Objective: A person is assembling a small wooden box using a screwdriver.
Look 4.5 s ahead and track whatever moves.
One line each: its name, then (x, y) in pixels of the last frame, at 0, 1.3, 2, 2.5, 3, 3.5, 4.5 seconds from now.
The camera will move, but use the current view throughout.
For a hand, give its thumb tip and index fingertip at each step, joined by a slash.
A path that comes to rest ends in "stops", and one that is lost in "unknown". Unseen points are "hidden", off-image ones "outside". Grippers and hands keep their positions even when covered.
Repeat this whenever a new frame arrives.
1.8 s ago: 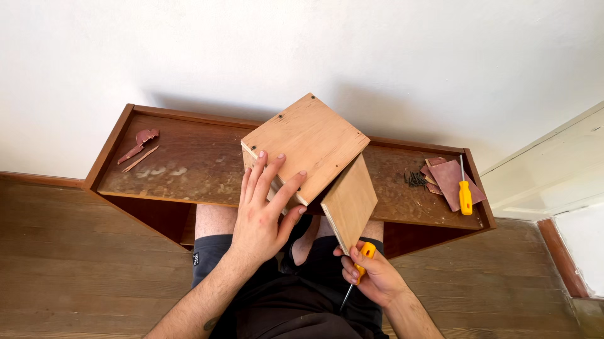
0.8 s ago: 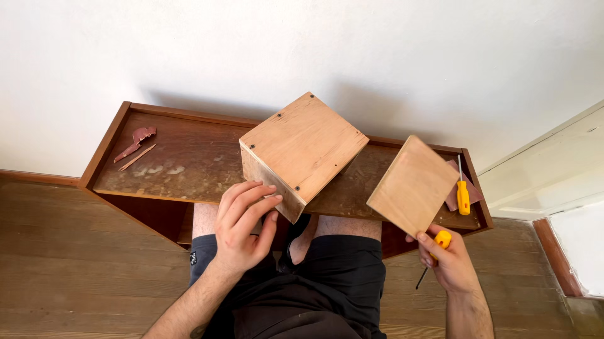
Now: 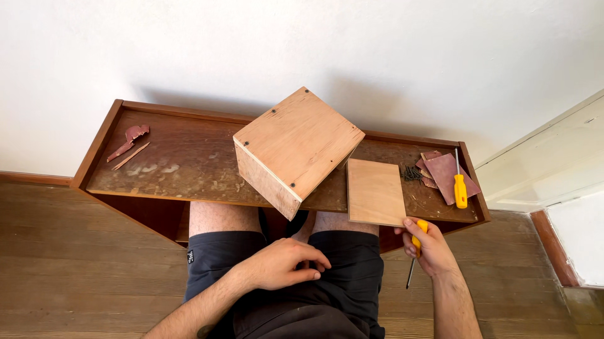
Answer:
square plywood panel: (376, 192) (375, 165) (368, 170) stops
yellow-handled screwdriver: (416, 245) (390, 199) (366, 154) (366, 152) (380, 153) (393, 154) (372, 151)
plywood side panel: hidden hidden hidden hidden hidden (332, 178) (304, 204)
small black screw: (306, 90) (306, 90) (305, 90) (302, 90) (297, 89) (323, 99) (350, 131)
left hand: (318, 276)/(327, 271) (303, 281)/(311, 276) (315, 223)/(240, 132) (316, 207)/(261, 139) (328, 204)/(267, 140) (263, 195)/(242, 102) (243, 151)/(236, 115)
right hand: (403, 221)/(400, 232) (372, 192)/(372, 189) (350, 152)/(356, 141) (352, 148)/(354, 143) (355, 149)/(360, 135) (373, 133)/(368, 116) (344, 153)/(350, 127)

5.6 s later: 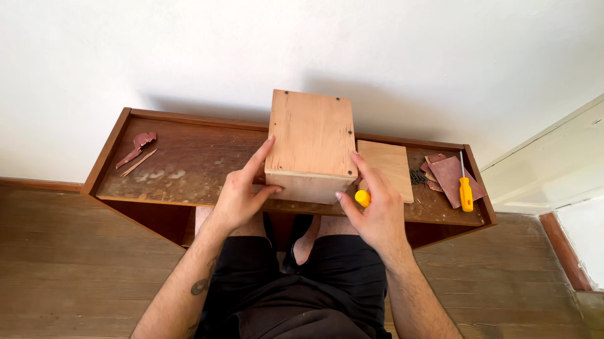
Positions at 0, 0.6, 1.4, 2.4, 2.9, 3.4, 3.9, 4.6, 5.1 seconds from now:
small plywood box: (311, 143) (302, 144) (302, 143) (290, 145) (297, 145) (303, 144) (302, 145) (298, 148) (298, 148)
yellow-handled screwdriver: (362, 198) (415, 135) (391, 120) (383, 124) (383, 123) (384, 127) (380, 127) (381, 130) (371, 131)
plywood side panel: (308, 188) (303, 191) (300, 189) (292, 192) (299, 192) (305, 190) (303, 190) (309, 194) (309, 194)
left hand: (282, 191)/(272, 137) (285, 173)/(287, 163) (267, 161)/(277, 179) (283, 153)/(265, 178) (299, 181)/(287, 170) (301, 196)/(298, 186) (300, 196)/(296, 184) (284, 193)/(280, 165) (371, 104)/(406, 60)
right hand: (341, 195)/(354, 156) (428, 122)/(423, 94) (397, 104)/(395, 82) (379, 112)/(386, 93) (383, 109)/(383, 92) (372, 121)/(384, 87) (385, 114)/(374, 99) (389, 120)/(382, 100) (383, 125)/(386, 101)

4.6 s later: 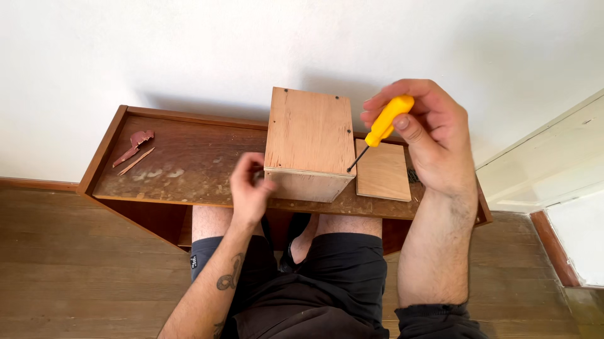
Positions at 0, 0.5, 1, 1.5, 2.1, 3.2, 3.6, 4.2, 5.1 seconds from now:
yellow-handled screwdriver: (382, 127) (373, 128) (393, 110) (378, 129) (398, 106) (382, 127) (392, 100) (385, 129) (394, 107)
left hand: (284, 192)/(279, 163) (375, 101)/(409, 58) (422, 125)/(415, 105) (403, 108)/(436, 97) (432, 109)/(394, 95) (407, 105)/(441, 91) (405, 111)/(416, 85) (406, 115)/(433, 100) (417, 121)/(416, 97)
right hand: (391, 117)/(383, 98) (384, 123)/(387, 99) (358, 143)/(380, 123) (366, 139)/(361, 131) (374, 128)/(396, 151) (369, 133)/(372, 137) (356, 138)/(368, 125) (372, 144)/(371, 141) (359, 147)/(371, 134)

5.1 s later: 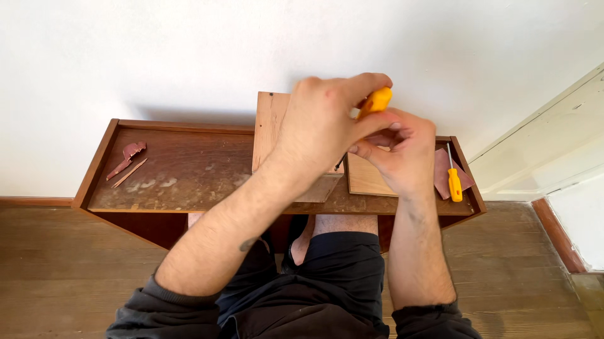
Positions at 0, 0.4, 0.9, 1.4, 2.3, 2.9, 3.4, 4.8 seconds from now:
yellow-handled screwdriver: (374, 105) (374, 116) (384, 103) (370, 126) (370, 124) (371, 126) (373, 100) (365, 116)
left hand: (396, 118)/(392, 95) (382, 94)/(414, 59) (386, 109)/(385, 89) (387, 112)/(421, 93) (378, 109)/(407, 92) (381, 99)/(423, 76) (399, 106)/(373, 86) (388, 96)/(394, 82)
right hand: (344, 147)/(355, 133) (361, 129)/(359, 129) (367, 135)/(377, 144) (361, 144)/(352, 122) (356, 141)/(352, 132) (359, 140)/(360, 142) (355, 128)/(368, 125) (351, 141)/(355, 124)

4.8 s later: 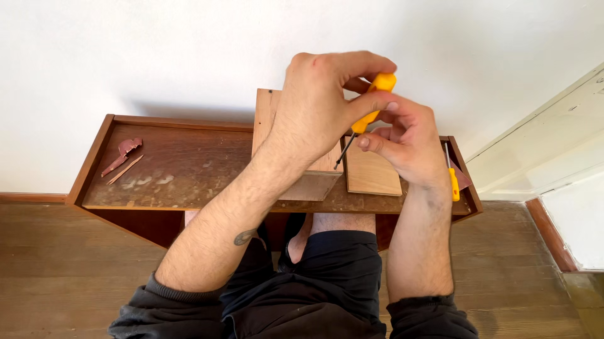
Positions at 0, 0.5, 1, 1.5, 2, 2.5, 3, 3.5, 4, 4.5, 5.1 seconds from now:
small plywood box: (274, 132) (274, 132) (274, 132) (298, 142) stops
yellow-handled screwdriver: (367, 113) (378, 111) (370, 115) (380, 104) (371, 105) (379, 105) (393, 177) (347, 272) (369, 249) (413, 167) (360, 244)
plywood side panel: (311, 187) (311, 187) (311, 187) (296, 187) stops
left hand: (391, 93)/(397, 80) (376, 95)/(421, 66) (353, 116)/(346, 64) (242, 162)/(263, 162) (322, 184)/(327, 175) (336, 168)/(345, 139) (338, 192)/(346, 171) (322, 268)/(329, 261) (317, 274)/(312, 257) (310, 275)/(313, 271) (325, 279)/(330, 243)
right hand: (352, 138)/(357, 121) (359, 133)/(355, 116) (344, 135)/(367, 100) (366, 121)/(368, 85) (358, 117)/(372, 80) (372, 117)/(375, 81) (381, 161)/(383, 162) (337, 274)/(333, 270) (352, 262)/(358, 265) (414, 175)/(413, 162) (357, 255)/(355, 237)

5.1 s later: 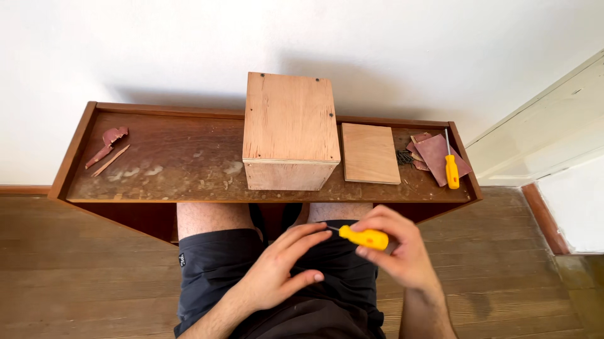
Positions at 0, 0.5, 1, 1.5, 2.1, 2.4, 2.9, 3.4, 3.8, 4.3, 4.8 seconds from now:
yellow-handled screwdriver: (360, 236) (332, 253) (395, 192) (344, 171) (339, 180) stops
plywood side panel: (288, 176) (288, 176) (288, 176) (288, 176) (288, 176) (291, 177) (295, 178) (297, 179) (295, 179) (298, 182) (334, 221)
left hand: (322, 272)/(328, 235) (299, 237)/(310, 225) (277, 226)/(280, 225) (284, 241)/(285, 241) (227, 105)/(250, 123) (273, 116)/(273, 120) (283, 181)/(279, 163) (267, 163)/(272, 159) (265, 158)/(273, 167) (268, 147)/(274, 166) (267, 142)/(281, 153)
right hand: (355, 247)/(353, 229) (337, 267)/(332, 244) (399, 201)/(408, 190) (338, 183)/(350, 174) (314, 183)/(335, 148) (309, 186)/(332, 163) (316, 185)/(334, 169) (330, 180)/(358, 147) (309, 179)/(346, 146) (316, 181)/(345, 159) (360, 216)/(369, 211)

